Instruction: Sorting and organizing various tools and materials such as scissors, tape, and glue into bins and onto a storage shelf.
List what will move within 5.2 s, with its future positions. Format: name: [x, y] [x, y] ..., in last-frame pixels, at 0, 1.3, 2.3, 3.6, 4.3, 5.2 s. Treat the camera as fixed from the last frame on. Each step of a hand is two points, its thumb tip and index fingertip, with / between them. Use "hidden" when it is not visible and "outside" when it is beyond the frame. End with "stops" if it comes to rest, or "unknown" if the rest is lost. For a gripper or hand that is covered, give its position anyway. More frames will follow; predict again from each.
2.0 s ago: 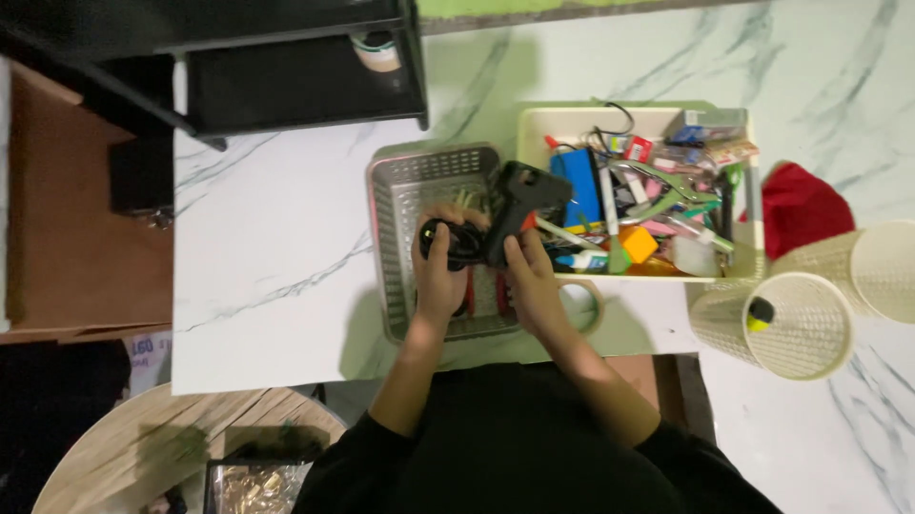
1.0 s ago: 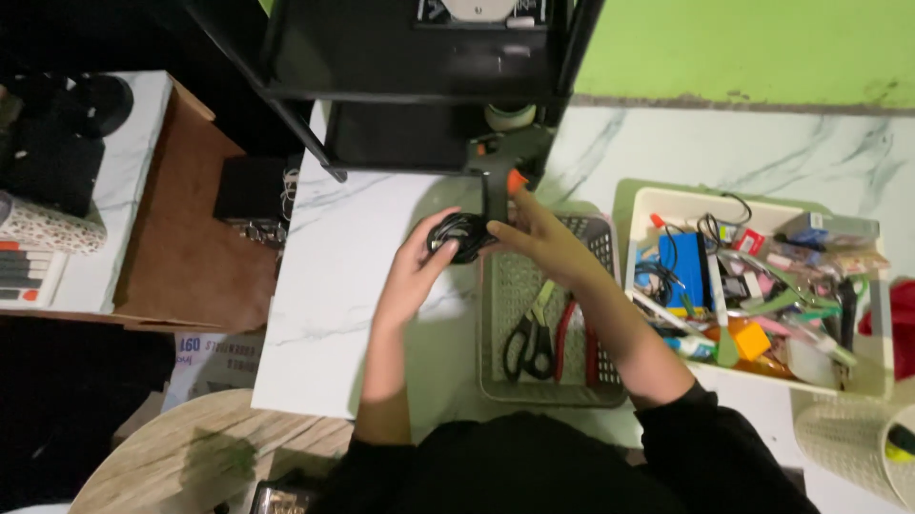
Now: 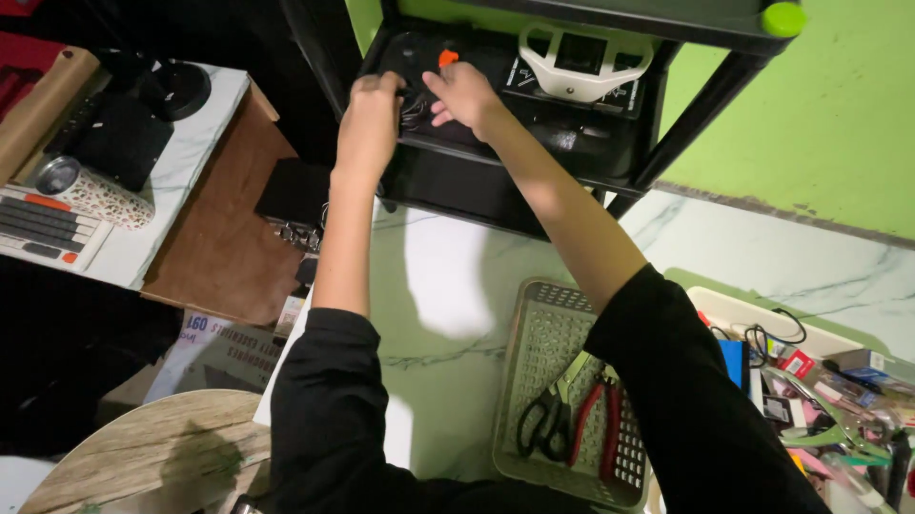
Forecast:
black cable: [765, 340] [765, 340] [765, 340] [706, 390] [755, 434] [752, 440]
left hand: [399, 101]/[397, 86] [443, 121]/[434, 94] [580, 311]/[586, 293] [679, 397]/[697, 377] [707, 419]/[686, 442] [731, 441]/[747, 399]
right hand: [424, 74]/[432, 87] [436, 80]/[430, 57] [592, 317]/[585, 284] [700, 403]/[723, 396] [742, 448]/[757, 430] [743, 464]/[763, 416]

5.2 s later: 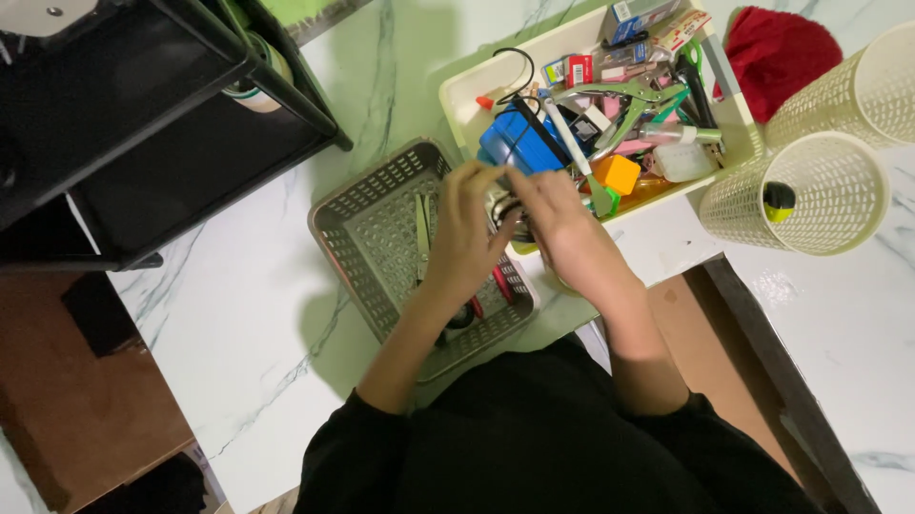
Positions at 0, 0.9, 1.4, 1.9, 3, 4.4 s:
black cable: [509, 211] [518, 228] [468, 185] [464, 184] [468, 216] [413, 181]
left hand: [515, 211]/[492, 169] [529, 235]/[528, 232] [409, 167]/[435, 185] [480, 206]/[464, 198] [478, 223]/[482, 236] [416, 199]/[432, 194]
right hand: [535, 221]/[513, 171] [546, 233]/[524, 193] [493, 225]/[495, 216] [495, 193]/[523, 194] [501, 200]/[473, 164] [452, 224]/[451, 206]

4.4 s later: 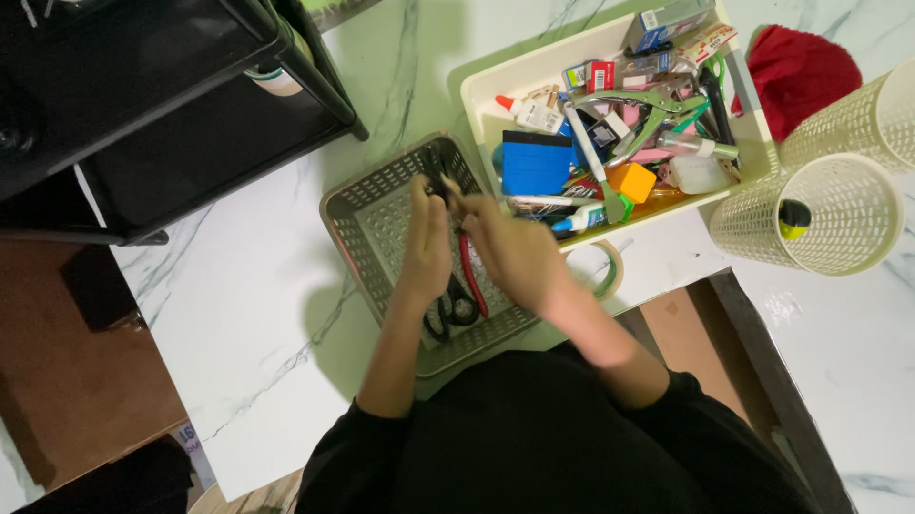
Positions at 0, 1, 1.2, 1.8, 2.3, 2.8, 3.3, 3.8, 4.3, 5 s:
black cable: [437, 178] [485, 222] [489, 225] [454, 208] [460, 242] [488, 222] [482, 240] stops
left hand: [437, 197]/[452, 193] [461, 218]/[464, 247] [461, 207]/[466, 237] [393, 186]/[419, 222] [412, 216]/[423, 243] [478, 221]/[472, 227] [459, 232]/[467, 231] [477, 244]/[473, 233] [473, 239]/[468, 228] [473, 229]/[470, 217]
right hand: [471, 224]/[470, 207] [499, 231]/[506, 219] [492, 231]/[513, 224] [476, 284]/[455, 247] [551, 208]/[540, 190] [518, 229]/[508, 205] [518, 240]/[508, 222] [520, 229]/[508, 217] [523, 231]/[511, 217] [513, 242]/[500, 223]

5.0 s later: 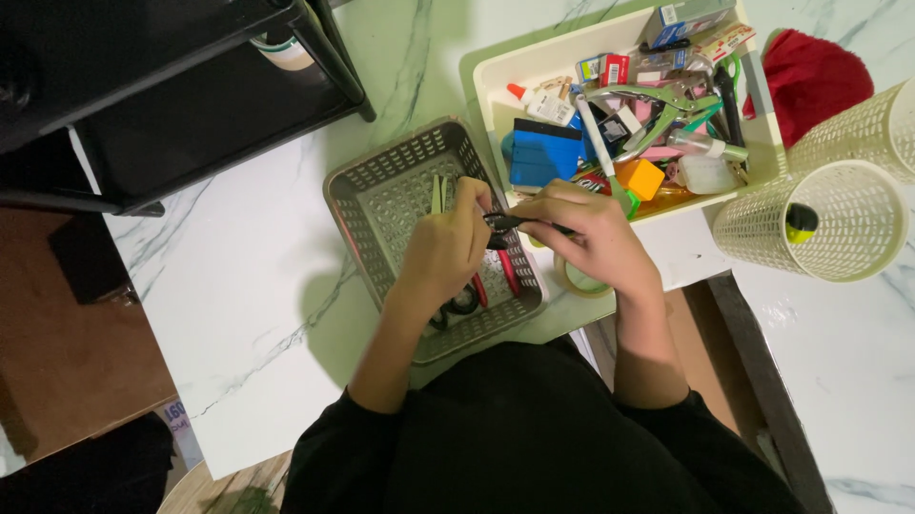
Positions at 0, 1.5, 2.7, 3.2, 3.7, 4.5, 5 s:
black cable: [499, 227] [368, 217] outside outside outside outside outside
left hand: [486, 214]/[485, 202] [383, 206]/[364, 175] outside outside outside outside [353, 188]/[320, 130]
right hand: [527, 230]/[517, 210] [389, 208]/[363, 170] outside outside outside outside [358, 190]/[323, 136]

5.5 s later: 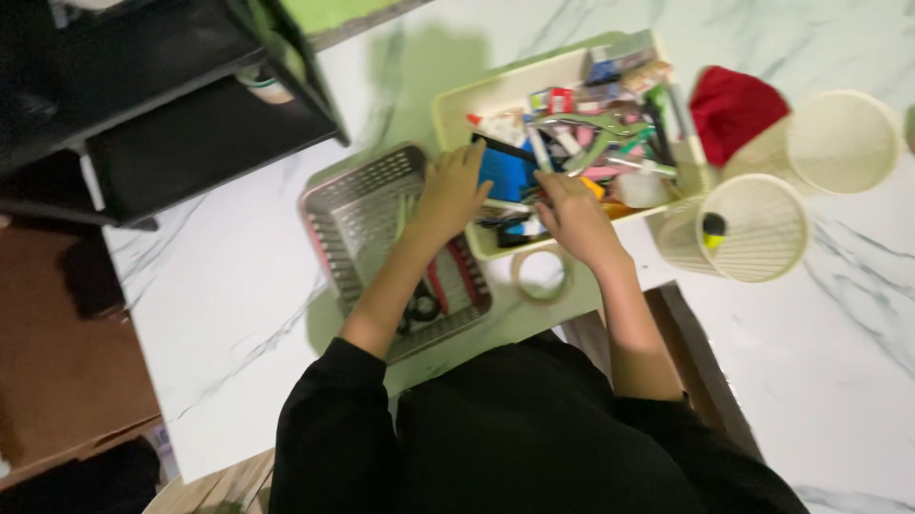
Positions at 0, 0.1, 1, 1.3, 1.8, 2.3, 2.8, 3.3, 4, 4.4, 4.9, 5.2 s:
blue squeegee with black edge: [505, 168] [516, 161] [533, 176] [528, 188] stops
small black and red box: hidden hidden hidden hidden [572, 125] [516, 142] [512, 143] [499, 134] [509, 137] [510, 122] stops
small red and white box: [560, 100] [560, 100] [560, 100] [560, 100] [560, 100] [563, 119] [553, 106] [498, 152] [509, 153] [507, 140] stops
small green and blue box: [540, 101] [540, 101] [540, 101] [540, 101] [540, 101] [540, 101] hidden hidden [549, 108] [534, 136] [528, 151] [535, 145]
left hand: [492, 184]/[480, 140] [506, 182]/[497, 132] [516, 156]/[504, 138] [518, 141]/[498, 117] [564, 159]/[561, 120] [526, 156]/[523, 146] [491, 136]/[508, 135] [509, 133]/[498, 124] [499, 129]/[505, 124] [515, 126]/[512, 109] [518, 134]/[519, 126] [523, 137]/[521, 120]
right hand: [539, 207]/[539, 172] [553, 211]/[553, 178] [546, 151]/[539, 134] [571, 157]/[582, 123] [576, 151]/[583, 110] [573, 114]/[569, 104] [551, 107]/[559, 74] [552, 116]/[556, 106] [533, 118]/[559, 88] [541, 154]/[538, 90] [592, 124]/[590, 110] [593, 121]/[594, 106]

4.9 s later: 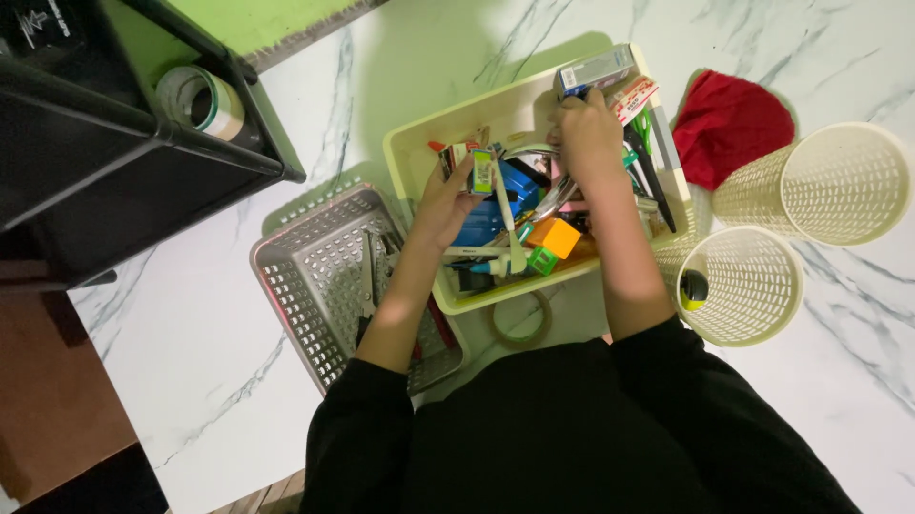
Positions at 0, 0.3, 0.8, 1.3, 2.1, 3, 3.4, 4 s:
small black and red box: [450, 161] [450, 159] [447, 155] [432, 160] [271, 267] [148, 232] [127, 113] [141, 119]
small red and white box: [465, 157] [464, 155] [462, 150] [447, 156] [281, 264] [160, 225] [146, 109] [154, 122]
small green and blue box: [482, 171] [489, 167] [485, 161] [462, 160] [302, 254] [176, 216] hidden hidden
small pink box: hidden hidden hidden [464, 185] [295, 281] [167, 236] [139, 120] [143, 134]
left hand: [466, 158]/[472, 143] [471, 163]/[472, 138] [467, 158]/[472, 142] [444, 161]/[460, 145] [302, 255]/[316, 234] [190, 222]/[192, 206] [148, 111]/[132, 102] [176, 128]/[124, 105]
right hand: [555, 138]/[552, 123] [556, 135]/[556, 119] [559, 123]/[558, 118] [470, 201]/[474, 194] [305, 300]/[304, 276] [180, 251]/[166, 221] [194, 129]/[111, 64] [197, 90]/[196, 82]

